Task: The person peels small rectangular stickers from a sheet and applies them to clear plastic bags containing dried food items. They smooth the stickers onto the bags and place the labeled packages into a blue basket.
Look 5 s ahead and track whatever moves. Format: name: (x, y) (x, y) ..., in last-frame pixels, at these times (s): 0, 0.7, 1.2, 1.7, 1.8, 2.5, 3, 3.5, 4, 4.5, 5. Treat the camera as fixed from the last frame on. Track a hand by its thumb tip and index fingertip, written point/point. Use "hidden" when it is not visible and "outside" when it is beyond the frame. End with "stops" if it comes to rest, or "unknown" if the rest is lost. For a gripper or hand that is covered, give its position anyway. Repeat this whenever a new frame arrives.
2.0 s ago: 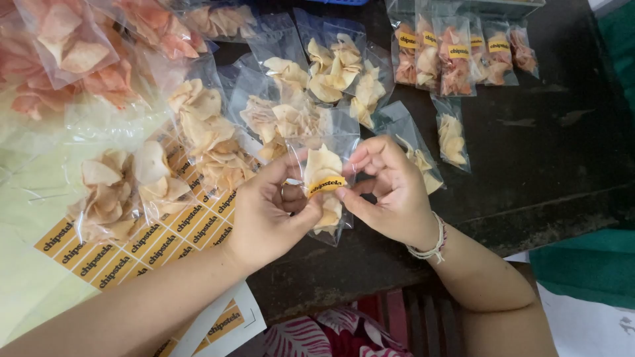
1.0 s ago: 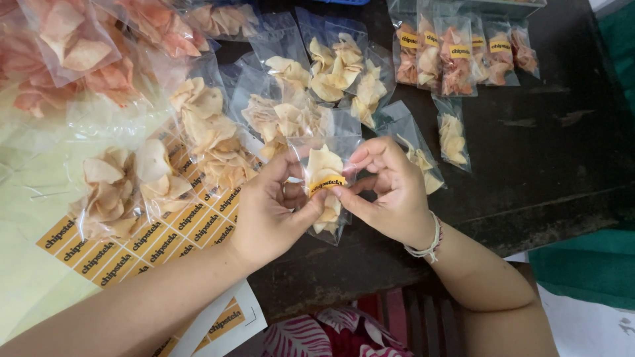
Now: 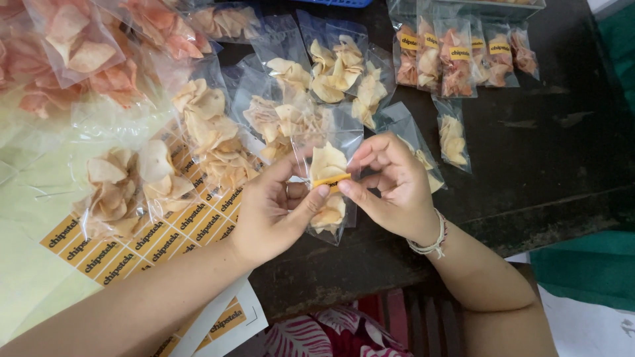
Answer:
left hand: (324, 189)/(317, 146) (314, 182)/(313, 143) (305, 186)/(310, 144) (301, 186)/(309, 142) (298, 185)/(305, 143) (295, 188)/(310, 160) (320, 186)/(316, 171) (314, 182)/(314, 160) stops
right hand: (343, 181)/(358, 157) (348, 181)/(355, 159) (349, 180)/(352, 158) (349, 182)/(351, 158) (348, 180)/(351, 157) (342, 183)/(354, 158) (336, 184)/(352, 161) (341, 184)/(351, 165) (342, 183)/(345, 177) (341, 184)/(345, 179) (345, 182)/(356, 181)

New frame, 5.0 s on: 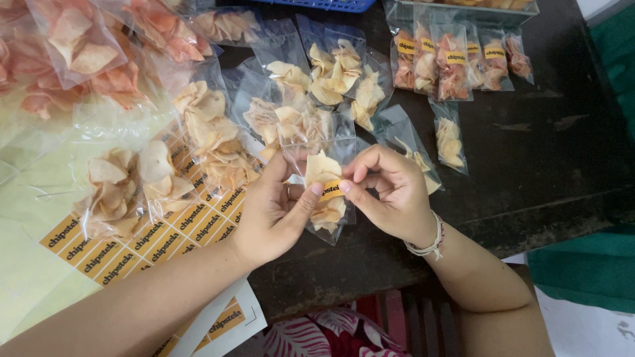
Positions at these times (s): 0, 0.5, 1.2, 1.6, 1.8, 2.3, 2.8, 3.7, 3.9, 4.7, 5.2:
clear chip bag with yellow label: (323, 179) (325, 176) (322, 172) (321, 173) (319, 176) (319, 176) (320, 177) (315, 171) (318, 165) outside outside
left hand: (316, 185)/(315, 157) (326, 192)/(319, 167) (315, 191)/(315, 151) (311, 196)/(310, 140) (319, 192)/(308, 143) (319, 191)/(307, 160) (314, 190)/(304, 144) (299, 179)/(298, 140) (307, 184)/(298, 139) (309, 194)/(295, 144) (326, 205)/(330, 152)
right hand: (345, 182)/(355, 181) (333, 189)/(356, 146) (339, 183)/(355, 142) (339, 185)/(352, 141) (334, 192)/(349, 145) (333, 191)/(349, 143) (331, 187)/(335, 163) (331, 180)/(330, 171) (338, 173)/(334, 167) outside outside

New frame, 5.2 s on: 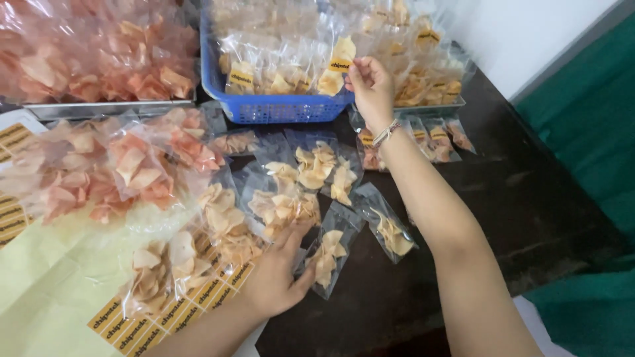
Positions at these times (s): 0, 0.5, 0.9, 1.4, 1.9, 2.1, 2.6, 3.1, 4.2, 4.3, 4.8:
clear chip bag with yellow label: (337, 65) (317, 69) (318, 78) (323, 77) (324, 81) stops
small clear bag of pale chips: (328, 253) (328, 253) (328, 253) (328, 253) (328, 253) (328, 253) (328, 253) (333, 260) (357, 260) stops
left hand: (313, 263)/(311, 222) (315, 259)/(311, 219) (316, 258)/(309, 217) (315, 260)/(308, 218) (316, 257)/(309, 219) (316, 258)/(309, 218) (313, 267)/(310, 223) (319, 284)/(318, 248) (316, 277)/(308, 234) (315, 273)/(298, 223) (314, 266)/(293, 230)
right hand: (351, 67)/(350, 65) (327, 71)/(325, 70) (327, 82)/(327, 83) (323, 70)/(329, 65) (329, 84)/(336, 80) (334, 81)/(347, 59) (341, 199)/(341, 181) (344, 223)/(342, 220) (344, 208)/(345, 179) (348, 210)/(348, 185) (361, 201)/(357, 186)

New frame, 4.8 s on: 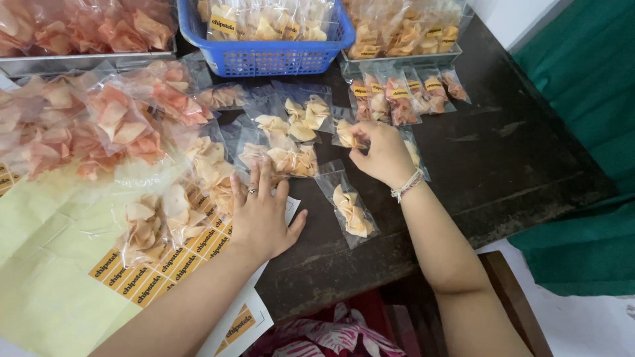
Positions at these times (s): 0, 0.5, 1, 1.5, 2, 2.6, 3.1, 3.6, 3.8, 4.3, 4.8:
small clear bag of pale chips: (345, 134) (341, 152) (341, 165) stops
small clear bag of pale chips: (298, 121) (298, 121) (298, 121) (300, 117) (291, 112) (288, 131) stops
partly used sticker sheet with yellow backing: (114, 244) (114, 244) (114, 244) (114, 244) (114, 244) (114, 244) (130, 265) (146, 265) (147, 267) (142, 266) (147, 270)
left hand: (308, 214)/(286, 181) (308, 215)/(289, 177) (309, 220)/(283, 178) (306, 220)/(280, 177) (304, 224)/(278, 183) (319, 244)/(298, 211) (217, 310)/(199, 280) outside outside outside outside
right hand: (353, 151)/(349, 135) (350, 176)/(347, 160) (325, 136)/(313, 127) (297, 139)/(292, 117) (305, 124)/(297, 114) (296, 181)/(292, 167) (279, 220)/(268, 206) (193, 327)/(181, 315) outside/(154, 353) outside/(118, 350) outside

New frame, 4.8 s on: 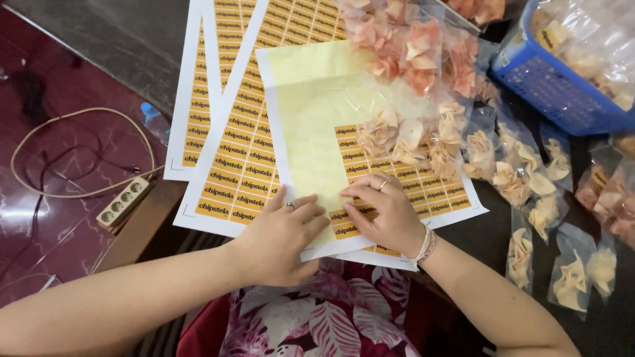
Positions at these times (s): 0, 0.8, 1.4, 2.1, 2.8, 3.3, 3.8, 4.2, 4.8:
left hand: (314, 263)/(325, 225) (320, 228)/(323, 218) (340, 249)/(346, 209) (324, 230)/(338, 206) (344, 227)/(337, 178) (341, 225)/(335, 178) (338, 231)/(332, 182) stops
right hand: (343, 202)/(341, 198) (345, 206)/(342, 204) (347, 201)/(348, 198) (365, 203)/(361, 196) (358, 215)/(356, 208) (352, 218)/(356, 214) (346, 222)/(352, 219) stops

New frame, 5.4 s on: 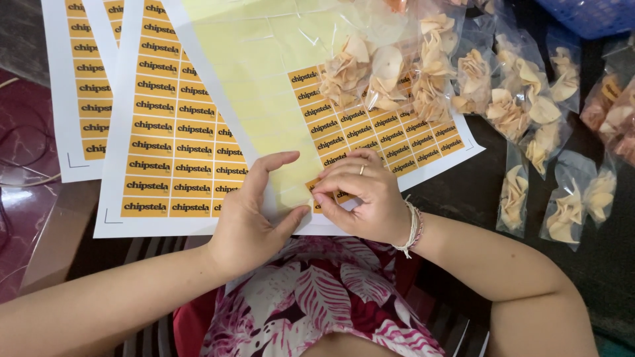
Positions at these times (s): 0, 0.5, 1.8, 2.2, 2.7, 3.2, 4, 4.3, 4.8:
yellow chipstela sticker: (316, 185) (319, 184) (326, 180) (325, 181) (325, 181) (326, 181) (332, 180) (335, 178) (336, 185)
left hand: (304, 208)/(291, 158) (303, 210)/(292, 162) (302, 213)/(290, 168) (309, 205)/(265, 133) (310, 224)/(312, 210) (309, 226)/(312, 210) (309, 225)/(312, 209) (309, 225)/(311, 211) (311, 220)/(311, 215)
right hand: (314, 192)/(317, 196) (319, 186)/(323, 192) (334, 170)/(339, 179) (333, 174)/(337, 178) (331, 172)/(338, 180) (333, 173)/(338, 180) (340, 171)/(345, 180) (345, 168)/(350, 177) (346, 184)/(348, 190)

